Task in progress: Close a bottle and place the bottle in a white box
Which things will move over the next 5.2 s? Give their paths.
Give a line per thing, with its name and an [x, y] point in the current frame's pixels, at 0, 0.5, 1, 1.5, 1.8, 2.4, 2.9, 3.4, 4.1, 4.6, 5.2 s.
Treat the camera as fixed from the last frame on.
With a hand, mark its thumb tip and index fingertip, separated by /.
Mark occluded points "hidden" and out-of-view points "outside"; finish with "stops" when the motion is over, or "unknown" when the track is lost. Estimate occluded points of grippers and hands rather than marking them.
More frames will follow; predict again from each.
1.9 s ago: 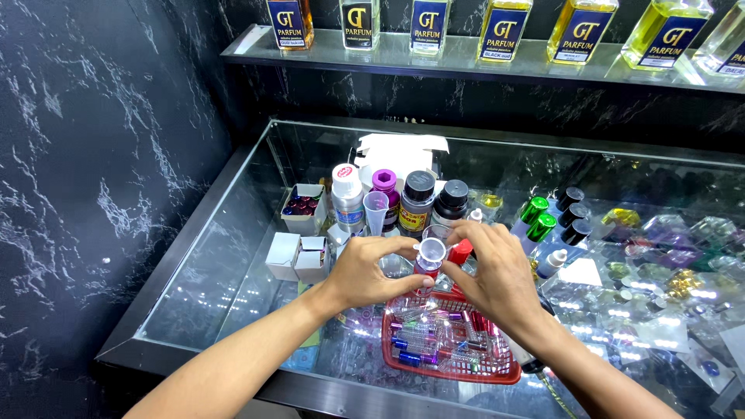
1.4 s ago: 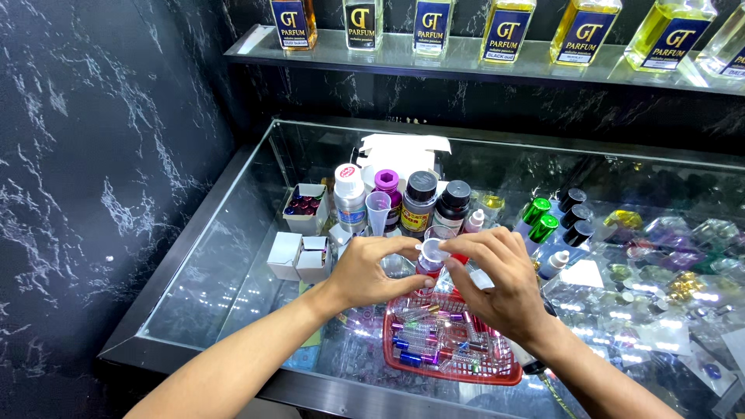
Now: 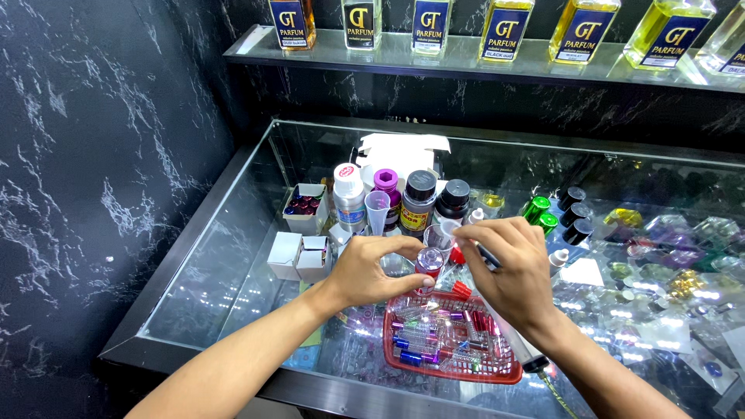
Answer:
small clear bottle with red label: [427, 269] [427, 269] [427, 269] [427, 271] [427, 271] [424, 271] [413, 266] [412, 266] [422, 271] stops
small translucent funnel: [443, 232] [435, 243] [430, 244] [430, 244] [430, 244] [430, 244] [430, 244] [430, 244] hidden hidden hidden
red spray pump with tube: [462, 289] [463, 283] [463, 277] [464, 272] [459, 255] [486, 236] [502, 226] [487, 233] [431, 252] stops
left hand: [430, 280]/[425, 250] [430, 280]/[425, 250] [429, 281]/[424, 250] [422, 282]/[422, 255] [423, 282]/[419, 256] [433, 292]/[425, 273] [413, 285]/[415, 266] [413, 286]/[415, 265] [427, 289]/[430, 269] stops
right hand: [462, 239]/[458, 235] [451, 252]/[446, 240] [455, 286]/[459, 278] [458, 278]/[450, 269] [472, 246]/[454, 244] [473, 236]/[470, 219] [505, 224]/[488, 212] [483, 237]/[479, 210] [430, 259]/[420, 226] [429, 264]/[421, 241] [426, 265]/[416, 231]

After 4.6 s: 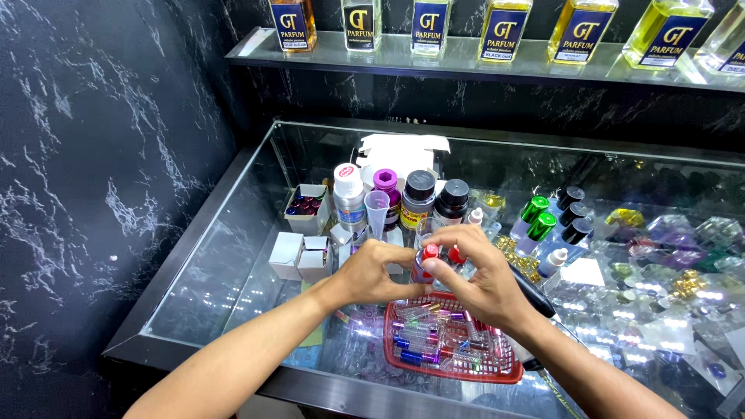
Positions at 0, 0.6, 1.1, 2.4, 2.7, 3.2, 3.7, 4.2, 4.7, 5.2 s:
red bottle cap: [456, 254] [456, 254] [456, 254] hidden hidden hidden hidden hidden [459, 247] [467, 238]
right hand: [427, 263]/[420, 240] [425, 264]/[414, 230] [424, 266]/[427, 243] [426, 261]/[414, 244] [423, 261]/[422, 249] [422, 263]/[413, 247] [419, 259]/[421, 249] [427, 257]/[425, 225] [460, 254]/[459, 241] [469, 246]/[467, 224]

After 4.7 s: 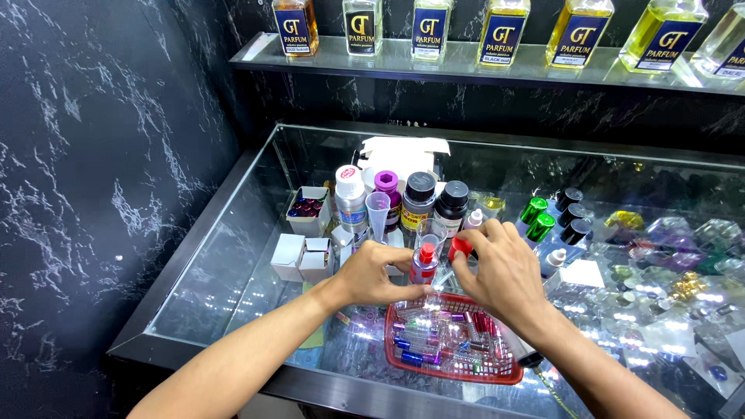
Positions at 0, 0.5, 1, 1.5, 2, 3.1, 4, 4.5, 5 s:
red bottle cap: [461, 247] [468, 238] [437, 242] [428, 248] [427, 248] [425, 249] [439, 259] stops
left hand: [432, 290]/[433, 270] [427, 288]/[430, 267] [429, 290]/[432, 264] [429, 289]/[433, 261] [428, 290]/[432, 265] [428, 290]/[429, 267] [434, 293]/[440, 234] [433, 292]/[448, 245] [432, 283]/[445, 242]
right hand: [462, 255]/[461, 242] [471, 247]/[468, 225] [450, 251]/[445, 225] [435, 263]/[428, 236] [436, 264]/[429, 235] [424, 276]/[435, 237] [442, 283]/[437, 235] [446, 284]/[441, 242] [452, 284]/[446, 238]

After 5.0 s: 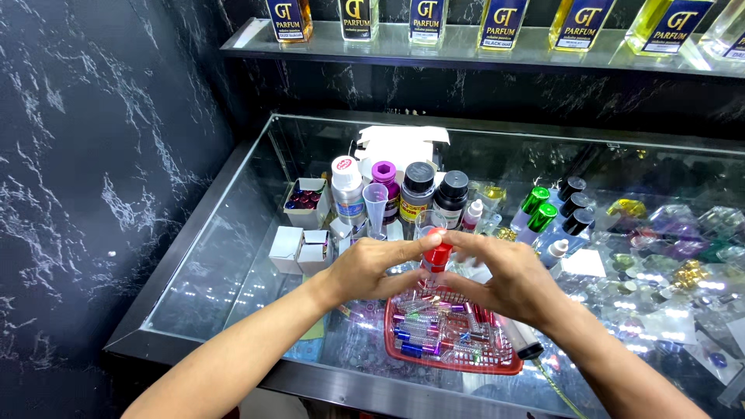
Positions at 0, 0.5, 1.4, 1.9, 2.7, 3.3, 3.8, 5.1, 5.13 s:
small clear bottle with red label: [431, 276] [430, 269] [394, 262] [295, 213] [290, 173] [345, 170] stops
red bottle cap: [436, 253] [436, 243] [401, 239] [299, 193] [292, 149] [338, 145] stops
white cardboard box with window: [399, 144] [399, 144] [399, 144] [399, 144] [399, 144] [399, 144] [399, 144] [404, 184] [405, 182]
left hand: [431, 276]/[445, 234] [428, 273]/[441, 228] [401, 269]/[408, 224] [318, 220]/[308, 174] [299, 187]/[282, 133] [333, 223]/[335, 219] [389, 214]/[375, 172] [432, 246]/[397, 189] [433, 247]/[396, 188]
right hand: [452, 276]/[445, 230] [449, 275]/[441, 229] [416, 271]/[408, 225] [327, 222]/[309, 177] [302, 231]/[288, 184] [351, 228]/[352, 226] [391, 199]/[395, 170] [428, 205]/[420, 196] [430, 208]/[422, 195]

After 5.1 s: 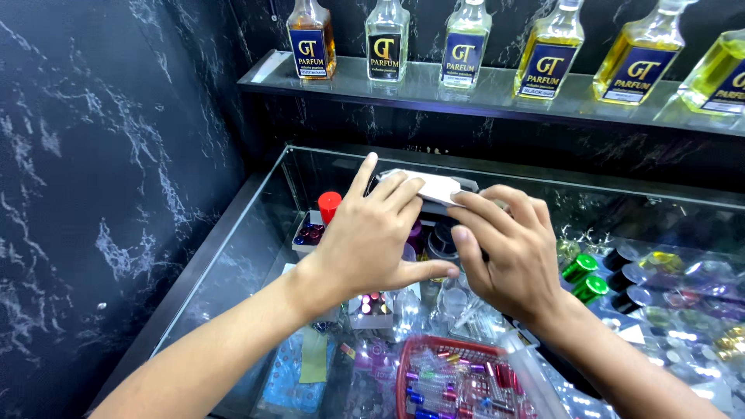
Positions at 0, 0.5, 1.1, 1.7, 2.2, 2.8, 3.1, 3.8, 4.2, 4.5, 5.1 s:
white cardboard box with window: [428, 187] [474, 205] [452, 291] [453, 286] [460, 265] [460, 268] [468, 264] [463, 265] [460, 266] [462, 264] [475, 260]
left hand: [460, 276]/[419, 198] [451, 307]/[430, 237] [413, 334]/[425, 325] [423, 314]/[427, 294] [436, 271]/[440, 263] [438, 242]/[448, 246] [433, 243]/[439, 240] [423, 236]/[431, 236] [424, 237]/[435, 224] [421, 231]/[431, 224] [433, 283]/[438, 223]
right hand: [459, 228]/[450, 209] [474, 277]/[476, 248] [485, 373]/[474, 356] [466, 332]/[462, 300] [478, 280]/[473, 268] [485, 253]/[476, 245] [496, 239]/[486, 238] [492, 245]/[486, 217] [469, 289]/[476, 225] [468, 329]/[478, 221] [475, 289]/[483, 246]

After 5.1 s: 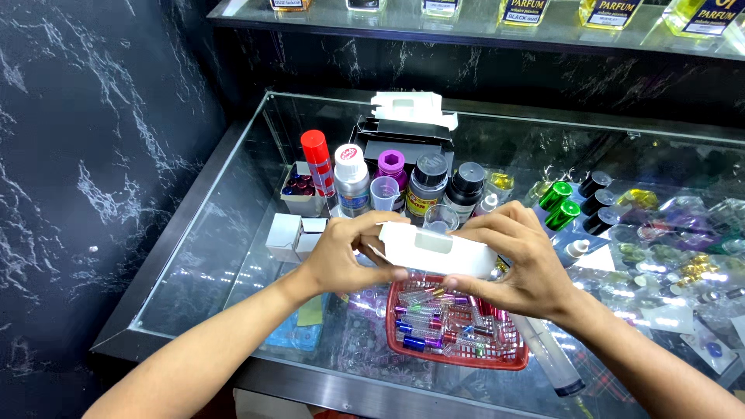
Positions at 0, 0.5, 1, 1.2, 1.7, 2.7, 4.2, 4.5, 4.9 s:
white cardboard box with window: [435, 251] [429, 252] [431, 257] [427, 260] [429, 256] [418, 255] [412, 266] stops
left hand: [403, 278]/[406, 218] [406, 262]/[405, 222] [410, 263]/[405, 212] [421, 271]/[411, 206] [443, 294]/[435, 196] [424, 292]/[436, 226] [416, 280]/[441, 230] stops
right hand: [444, 280]/[450, 238] [444, 280]/[445, 228] [440, 282]/[448, 248] [436, 283]/[445, 255] [446, 264]/[458, 259] [464, 264]/[461, 259] [461, 257]/[449, 231] [461, 258]/[451, 236] [464, 255]/[456, 256]

